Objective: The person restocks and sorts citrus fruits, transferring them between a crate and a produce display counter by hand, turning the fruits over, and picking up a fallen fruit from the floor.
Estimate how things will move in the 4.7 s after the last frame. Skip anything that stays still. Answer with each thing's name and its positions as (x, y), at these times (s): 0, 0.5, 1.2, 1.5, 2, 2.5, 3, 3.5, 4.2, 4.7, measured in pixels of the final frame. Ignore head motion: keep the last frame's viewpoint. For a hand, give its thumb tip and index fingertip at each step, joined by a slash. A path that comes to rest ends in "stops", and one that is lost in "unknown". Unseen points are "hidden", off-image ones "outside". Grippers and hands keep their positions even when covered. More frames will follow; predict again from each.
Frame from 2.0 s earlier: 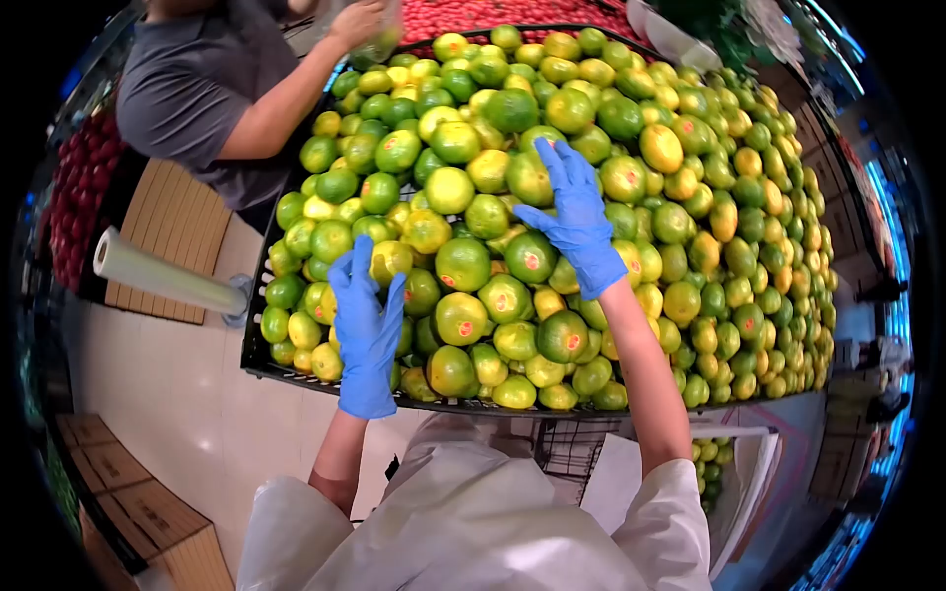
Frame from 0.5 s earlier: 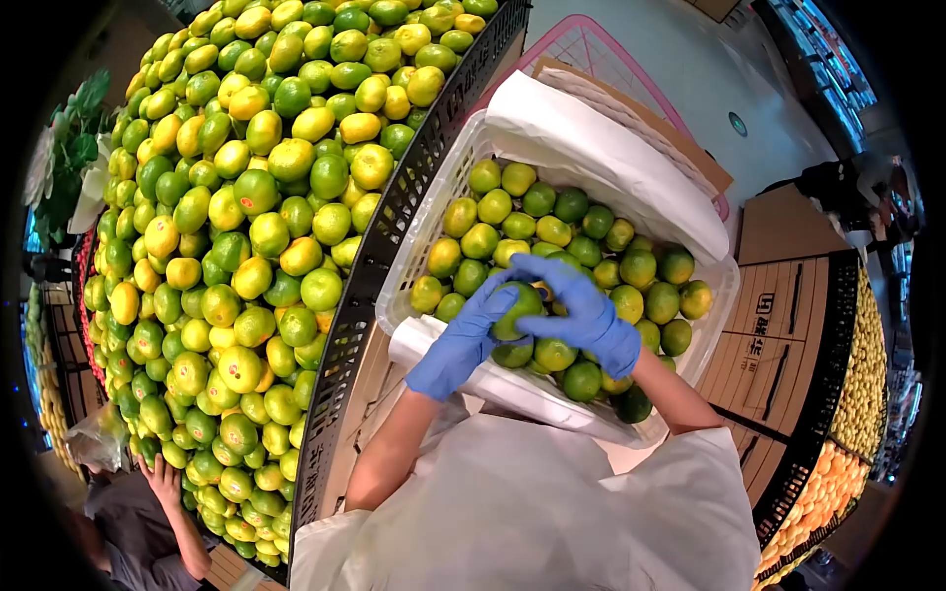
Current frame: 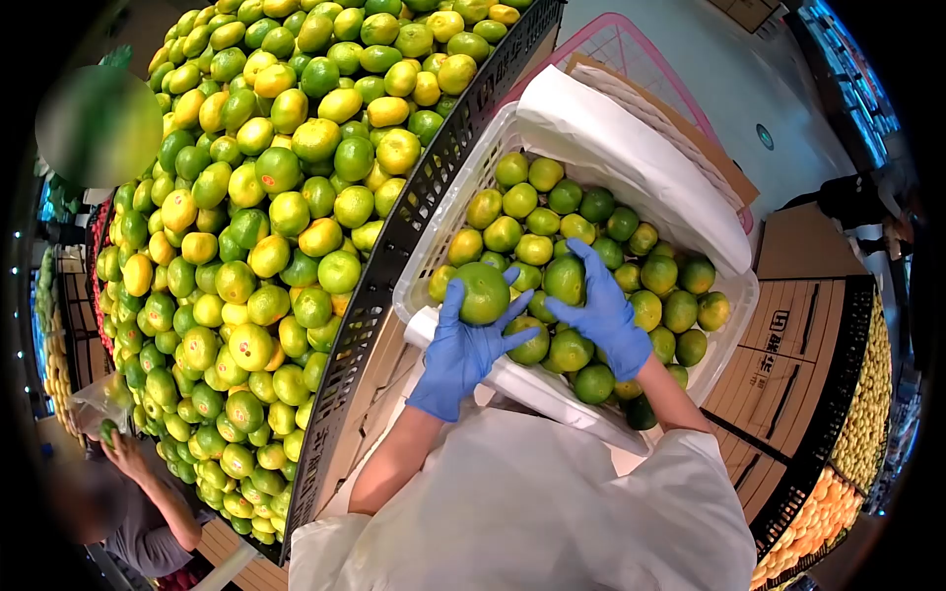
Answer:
green citrus fruit: (479, 293) (450, 296) (255, 430) (232, 458) (208, 487) (173, 466) (183, 460) hidden hidden hidden
green citrus fruit: (565, 281) (494, 330) (284, 447) (254, 471) (217, 487) (145, 423) (151, 410) stops
light green citrus fruit: hidden hidden (431, 257) (208, 251) (192, 304) stops
yellow-green citrus fruit: hidden hidden hidden hidden hidden hidden hidden hidden (549, 336) (501, 314)
left hand: (455, 281)/(497, 271) (411, 292)/(473, 270) (229, 448)/(239, 406) (216, 480)/(216, 440) (202, 509)/(194, 472) (164, 473)/(165, 464) (179, 461)/(172, 468) (192, 425)/(169, 416) (530, 319)/(529, 298) (466, 292)/(511, 291)
right hand: (548, 302)/(570, 244) (538, 335)/(536, 294) (363, 349)/(301, 291) (174, 339)/(132, 325) (219, 500)/(175, 476) (156, 437)/(131, 423) (145, 434)/(122, 418) (535, 325)/(540, 302) (535, 364)/(540, 303) (583, 319)/(602, 271)

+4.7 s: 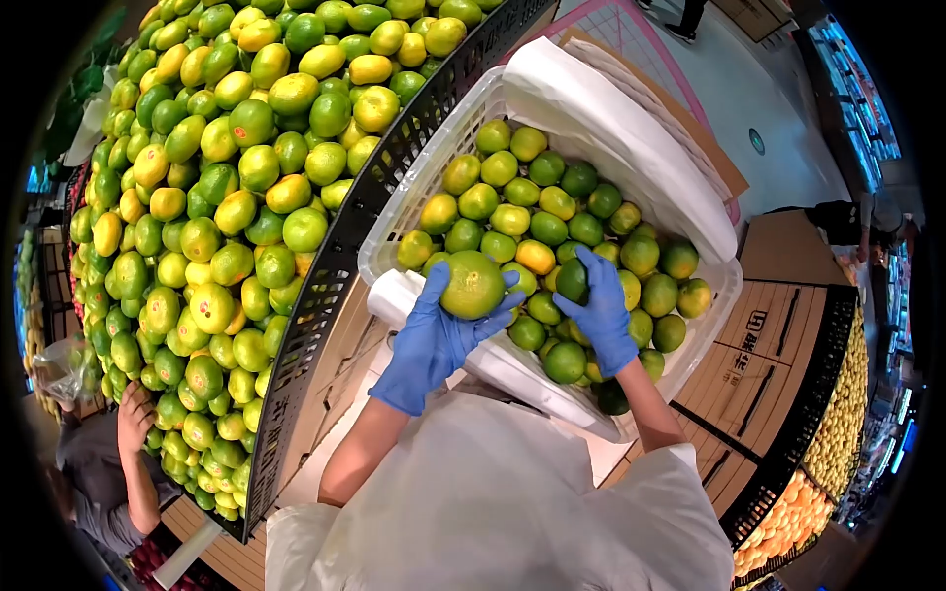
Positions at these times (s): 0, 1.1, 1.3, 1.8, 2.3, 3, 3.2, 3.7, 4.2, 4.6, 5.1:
yellow-green citrus fruit: (471, 284) (395, 288) (360, 298) (325, 323) (186, 438) (131, 440) (125, 417) (132, 408) hidden hidden hidden
dark green citrus fruit: (573, 281) (457, 318) (424, 321) (361, 353) (194, 445) (135, 432) (139, 401) (138, 404) (130, 391) hidden hidden
green citrus fruit: hidden hidden hidden (614, 257) (163, 300) (110, 298) (110, 298) (110, 298) (110, 298) hidden hidden
left hand: (435, 258)/(484, 261) (346, 280)/(428, 251) (312, 295)/(390, 257) (278, 333)/(351, 287) (172, 457)/(184, 399) (127, 463)/(127, 418) (117, 436)/(122, 403) (136, 415)/(126, 414) (208, 377)/(205, 351) (391, 318)/(403, 293) (546, 311)/(554, 296)
right hand: (558, 299)/(581, 249) (601, 293)/(629, 265) (613, 285)/(642, 263) (589, 264)/(621, 239) (155, 347)/(126, 296) (168, 444)/(131, 426) (159, 407)/(125, 391) (158, 411)/(124, 394) (261, 374)/(241, 359) (593, 327)/(621, 306) (552, 332)/(588, 279)

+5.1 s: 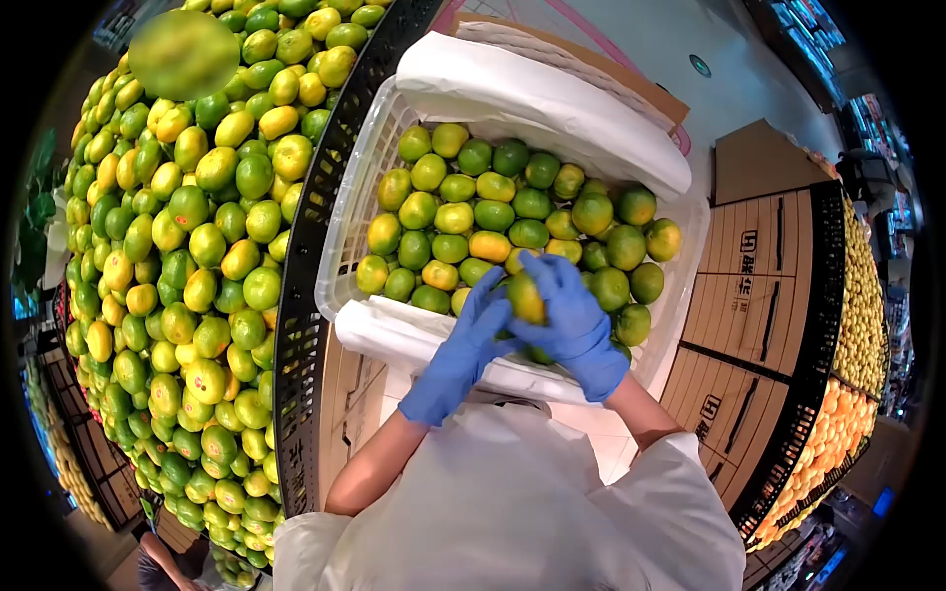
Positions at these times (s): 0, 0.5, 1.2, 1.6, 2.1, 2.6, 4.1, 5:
orange-green citrus fruit: (528, 295) (453, 272) (445, 283) (450, 280) (452, 277) (411, 280) (226, 554) hidden
dark green citrus fruit: (545, 340) (545, 340) (545, 340) (541, 339) (499, 311) (470, 307) (224, 544) outside
green citrus fruit: hidden hidden hidden hidden hidden (579, 323) (148, 452) hidden
left hand: (493, 299)/(503, 281) (423, 251)/(453, 237) (409, 257)/(453, 251) (412, 256)/(465, 255) (412, 265)/(485, 253) (362, 277)/(439, 247) (233, 573)/(211, 535) unknown
right hand: (509, 317)/(530, 255) (582, 535)/(621, 530) (586, 427)/(606, 398) (548, 356)/(521, 331) (485, 347)/(499, 267) (579, 352)/(554, 321) (147, 483)/(125, 485) outside

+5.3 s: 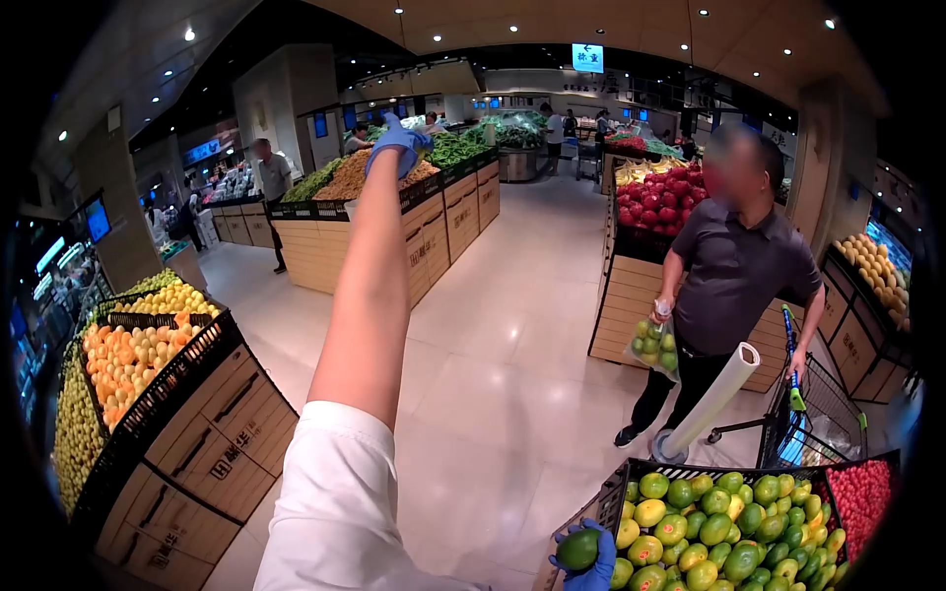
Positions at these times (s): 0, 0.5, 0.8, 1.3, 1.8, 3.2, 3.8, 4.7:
orange-green citrus fruit: (414, 143) (377, 140) (431, 162) (688, 521) (707, 526) (809, 571) hidden hidden
dark green citrus fruit: (578, 548) (577, 553) (589, 559) outside (789, 542) (801, 555) hidden hidden
left hand: (437, 144)/(389, 118) (397, 121)/(385, 130) (447, 144)/(425, 129) (702, 507)/(714, 502) (720, 502)/(723, 517) (765, 523)/(768, 532) unknown
right hand: (607, 534)/(586, 521) (611, 539)/(591, 528) (623, 545)/(601, 534) outside (782, 543)/(801, 533) (795, 576)/(820, 553) unknown

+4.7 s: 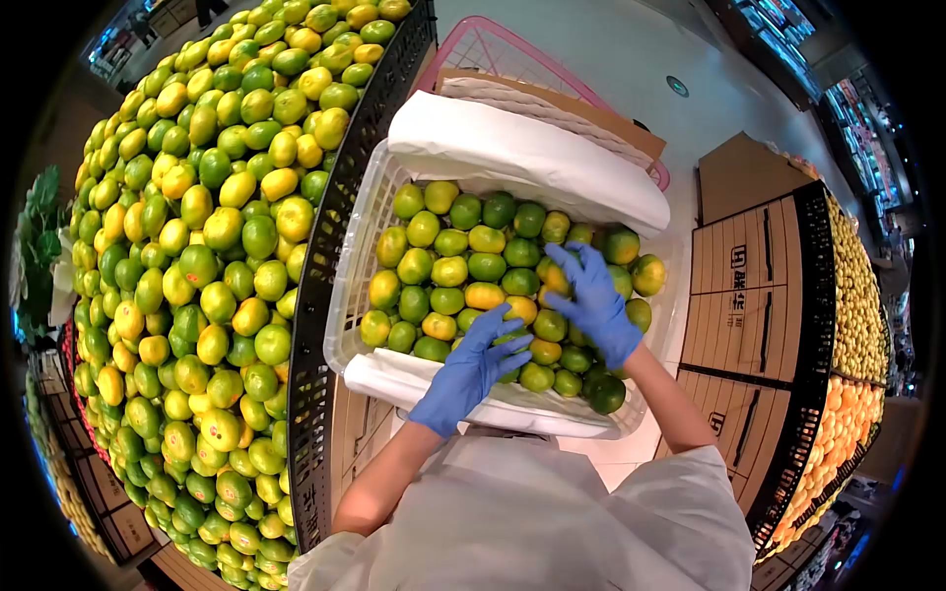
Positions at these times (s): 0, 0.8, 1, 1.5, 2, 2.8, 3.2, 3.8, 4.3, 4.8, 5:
orange-green citrus fruit: (557, 275) (497, 322) (483, 307) (460, 300) (358, 347) (244, 548) (229, 545) (219, 515) (139, 462) (150, 472) (125, 453)
green citrus fruit with yellow patch: (621, 247) (608, 252) (513, 329) (475, 344) (350, 433) outside outside (242, 571) outside outside outside
green citrus fruit: hidden hidden (619, 285) (612, 287) (607, 257) (198, 518) (200, 533) hidden hidden hidden hidden
left hand: (490, 320)/(511, 310) (474, 305)/(494, 298) (456, 299)/(501, 295) (422, 304)/(482, 298) (300, 383)/(351, 359) outside/(229, 564) outside/(222, 562) (216, 564)/(217, 534) outside/(220, 570) outside outside/(192, 583)
right hand: (551, 297)/(551, 246) (586, 270)/(622, 230) (504, 353)/(511, 293) (602, 304)/(605, 260) (593, 269)/(596, 235) (219, 496)/(192, 509) (213, 510)/(185, 514) (223, 551)/(199, 539) (152, 483)/(131, 497) (160, 491)/(143, 504) (148, 506)/(129, 512)

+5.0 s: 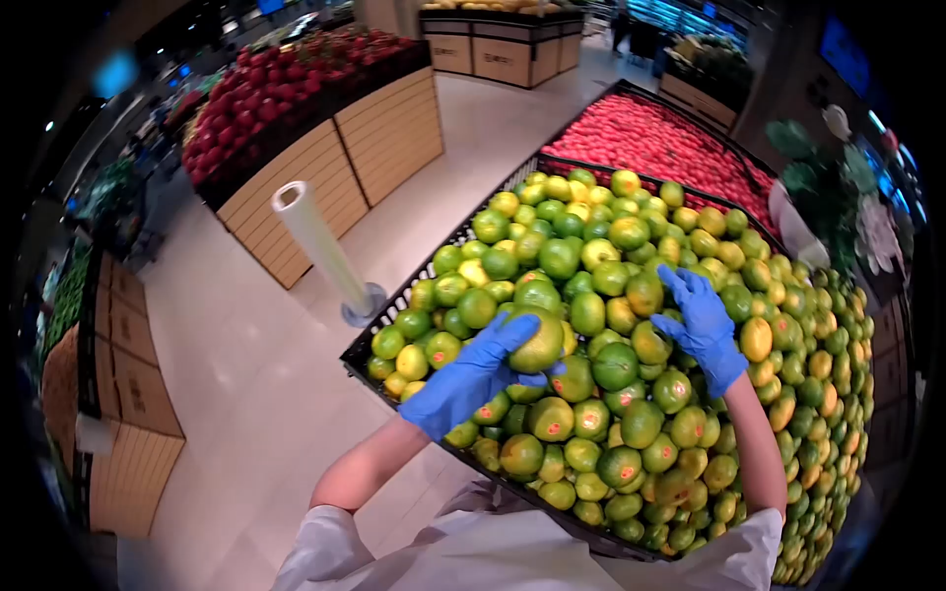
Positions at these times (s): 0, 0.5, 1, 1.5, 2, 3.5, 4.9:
green citrus fruit with yellow patch: (534, 338) (685, 204) (675, 210) (676, 207) hidden hidden hidden
left hand: (530, 321)/(550, 320) (695, 193)/(683, 195) (686, 199)/(672, 194) (685, 191)/(674, 178) (803, 467)/(808, 458) outside outside
right hand: (660, 318)/(665, 268) (729, 506)/(749, 488) (733, 526)/(754, 513) (755, 558)/(783, 544) outside outside outside

